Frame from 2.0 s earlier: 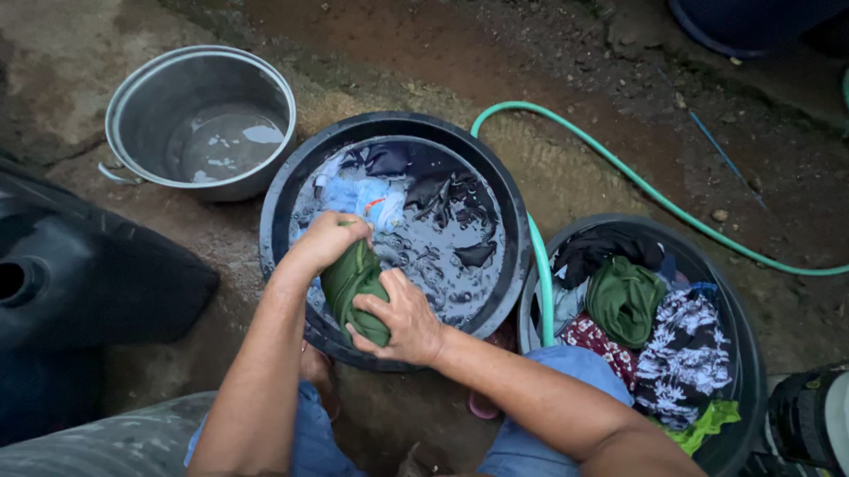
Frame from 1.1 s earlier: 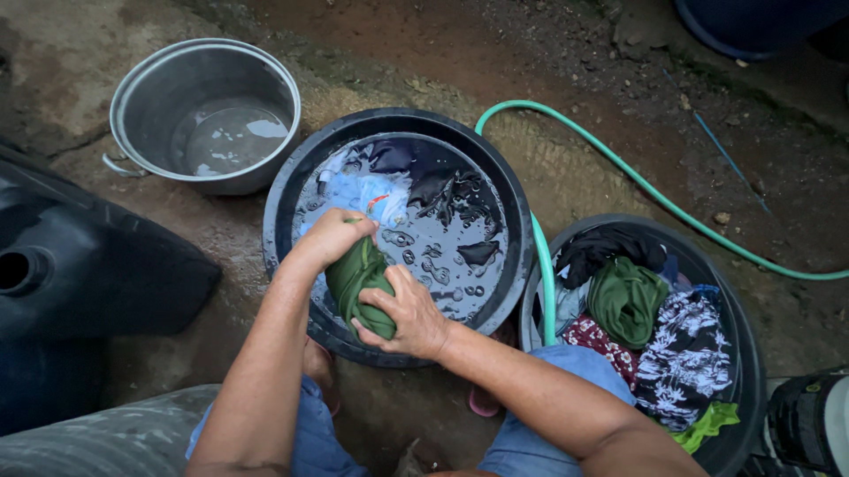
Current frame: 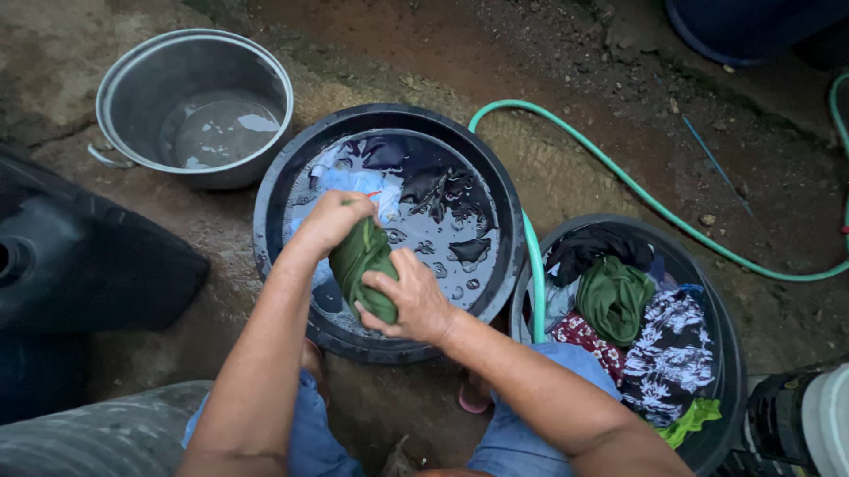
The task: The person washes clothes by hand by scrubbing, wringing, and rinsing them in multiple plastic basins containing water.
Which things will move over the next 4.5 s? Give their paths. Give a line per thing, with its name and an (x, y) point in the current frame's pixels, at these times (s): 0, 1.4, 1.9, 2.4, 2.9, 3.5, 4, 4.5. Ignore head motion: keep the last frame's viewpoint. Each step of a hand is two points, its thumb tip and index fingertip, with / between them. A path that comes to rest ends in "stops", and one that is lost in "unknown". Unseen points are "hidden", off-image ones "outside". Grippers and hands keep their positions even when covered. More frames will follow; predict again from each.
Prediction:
olive green garment: (363, 268) (369, 256) (369, 255) (370, 252) (555, 198) (658, 356) (659, 373) (659, 373)
left hand: (370, 208)/(374, 221) (372, 194)/(374, 209) (373, 195)/(375, 209) (370, 191)/(373, 206) (372, 168)/(391, 175) (407, 198)/(412, 196) (407, 201)/(407, 201) (405, 201)/(402, 197)
right hand: (360, 308)/(364, 277) (367, 294)/(374, 264) (368, 292)/(373, 263) (370, 289)/(379, 258) (626, 186)/(597, 177) (678, 355)/(661, 341) (546, 196)/(531, 188) (426, 232)/(439, 207)

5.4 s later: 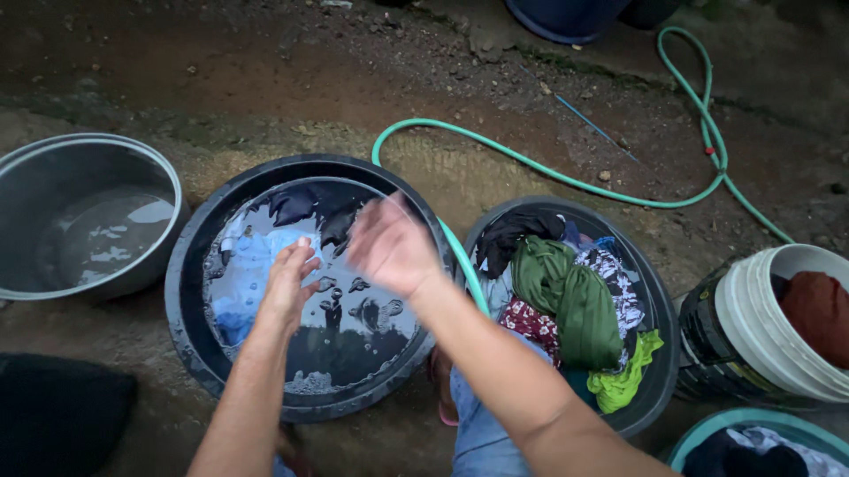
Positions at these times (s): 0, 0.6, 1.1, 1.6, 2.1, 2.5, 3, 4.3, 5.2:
larger black garment: (401, 268) (401, 268) (401, 268) (400, 278) (340, 339) (335, 301) (324, 318) (310, 289) (365, 317)
left hand: (302, 243)/(305, 243) (296, 245)/(292, 241) (315, 268)/(280, 253) (322, 268)/(279, 247) (309, 275)/(314, 267) (328, 308)/(326, 294) (320, 319)/(315, 289) (277, 263)/(263, 262) (282, 279)/(266, 273)
right hand: (397, 198)/(376, 209) (320, 269)/(309, 285) (355, 316)/(366, 275) (390, 333)/(388, 292) (328, 342)/(319, 327) (328, 289)/(321, 275) (314, 347)/(292, 262) (353, 261)/(341, 239) (377, 366)/(362, 354)

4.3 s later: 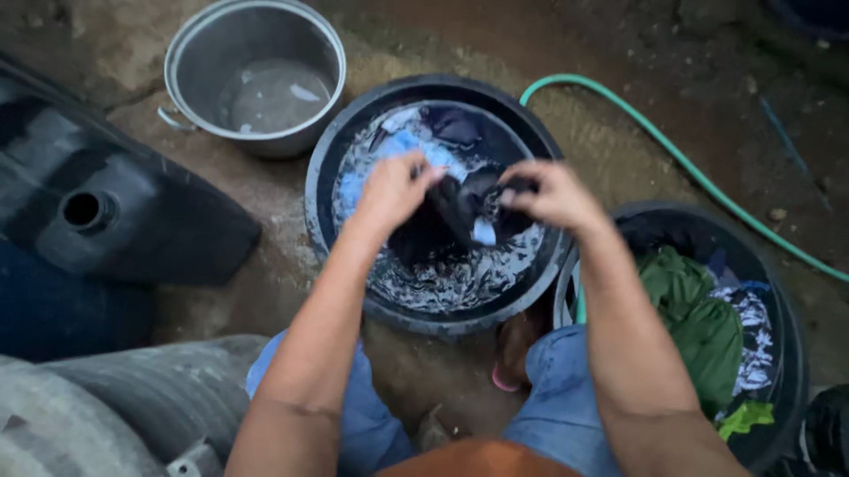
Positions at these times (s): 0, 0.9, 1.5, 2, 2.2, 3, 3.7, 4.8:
larger black garment: (458, 212) (458, 260) (463, 135) (553, 118) (459, 188) (463, 185) (480, 181) (475, 175)
left hand: (439, 176)/(425, 171) (435, 193)/(419, 183) (465, 227)/(435, 158) (449, 192)/(441, 163) (441, 188)/(438, 151) (462, 200)/(459, 159) (463, 185)/(472, 142) (410, 184)/(437, 181)
right hand: (506, 203)/(504, 176) (457, 310)/(447, 293) (524, 71)/(534, 52) (625, 33)/outside (488, 193)/(500, 137) (471, 193)/(469, 156) (435, 236)/(448, 179) (509, 142)/(498, 138)

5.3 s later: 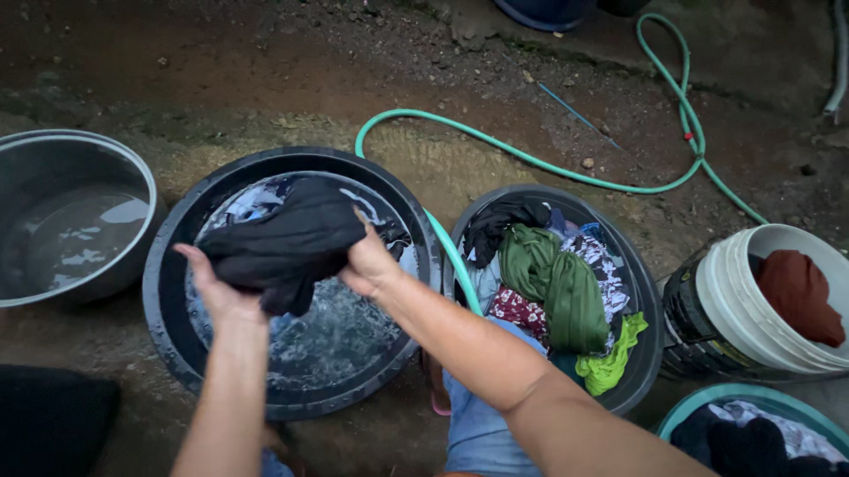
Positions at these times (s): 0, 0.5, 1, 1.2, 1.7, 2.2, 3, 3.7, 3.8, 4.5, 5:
larger black garment: (285, 245) (246, 274) (273, 284) (283, 282) (293, 280) (293, 273) (281, 357) (328, 362) (330, 356) (300, 342) (278, 286)
left hand: (177, 247)/(232, 224) (194, 252)/(198, 235) (197, 268)/(235, 250) (208, 257)/(243, 254) (239, 251)/(264, 255) (220, 255)/(269, 248) (281, 302)/(300, 315) (355, 353)/(341, 348) (354, 347)/(341, 343) (316, 319)/(312, 312) (228, 250)/(242, 253)
right hand: (334, 209)/(319, 202) (317, 236)/(283, 266) (323, 234)/(299, 245) (317, 245)/(307, 234) (320, 250)/(310, 233) (320, 242)/(307, 211) (301, 452)/(262, 442) (306, 449)/(302, 431) (306, 442)/(302, 426) (299, 424)/(281, 415) (300, 300)/(292, 214)

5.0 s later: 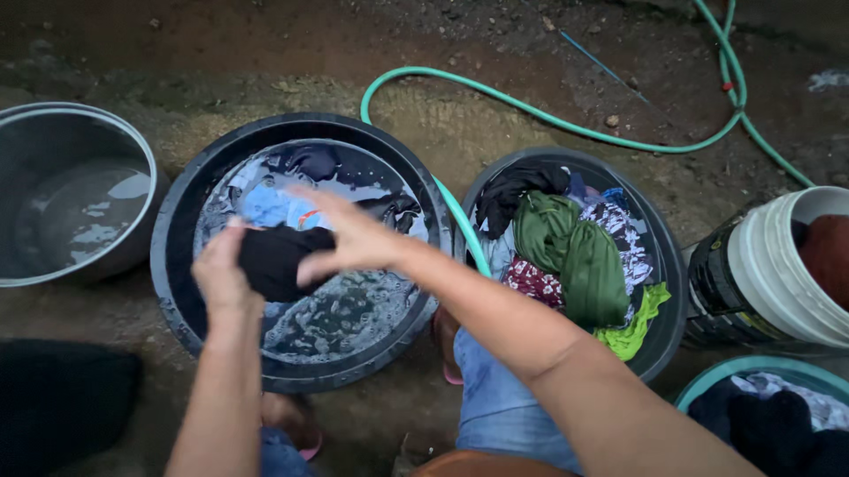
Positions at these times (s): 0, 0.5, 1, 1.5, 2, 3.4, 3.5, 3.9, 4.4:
larger black garment: (281, 260) (371, 201) (505, 238) stops
smaller black garment: (389, 211) (389, 211) (389, 211) (321, 219) (348, 254) hidden outside outside (44, 283)
left hand: (229, 222)/(244, 225) (284, 227)/(269, 202) (261, 212)/(251, 195) (267, 211)/(253, 198) (262, 214)/(252, 202) (240, 208)/(240, 190) (289, 231)/(269, 199) (325, 196)/(327, 183) (210, 193)/(220, 178)
right hand: (304, 274)/(292, 184) (360, 225)/(361, 157) (549, 171)/(599, 132) (388, 210)/(386, 186) (390, 322)/(383, 302) (430, 92)/(426, 106) (380, 119)/(378, 118) (339, 203)/(328, 127) (360, 192)/(342, 177)

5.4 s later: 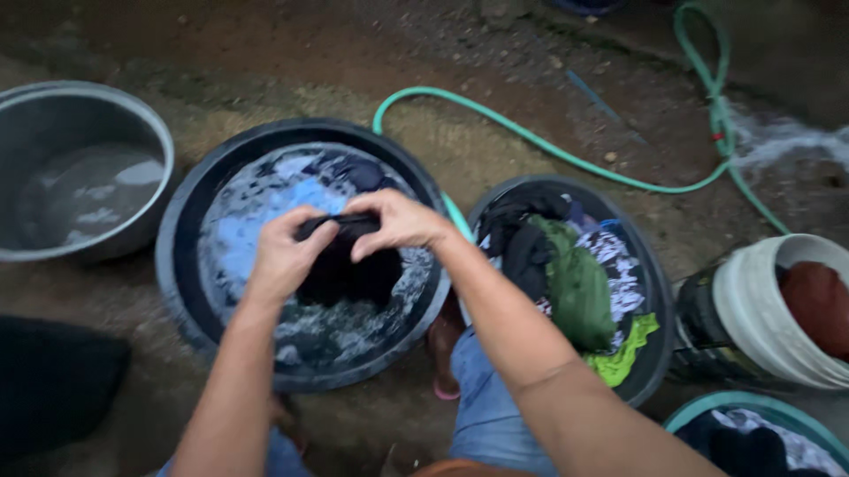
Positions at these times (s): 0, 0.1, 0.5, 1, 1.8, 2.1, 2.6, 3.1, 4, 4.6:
smaller black garment: (345, 262) (344, 260) (297, 254) (320, 227) (362, 254) (334, 240) (367, 171) (341, 250) (302, 231) (316, 267)
left hand: (338, 231)/(335, 227) (331, 231)/(328, 233) (235, 198)/(242, 205) (280, 207)/(295, 211) (314, 241)/(293, 219) (332, 275)/(299, 224) (340, 226)/(323, 199) (359, 282)/(354, 229) (242, 201)/(286, 199) (286, 225)/(320, 232)
right hand: (350, 249)/(349, 234) (352, 265)/(346, 241) (369, 233)/(359, 221) (310, 274)/(295, 186) (371, 300)/(353, 303) (355, 232)/(316, 213) (439, 146)/(428, 82) (364, 220)/(345, 248) (310, 225)/(317, 206) (320, 285)/(306, 259)

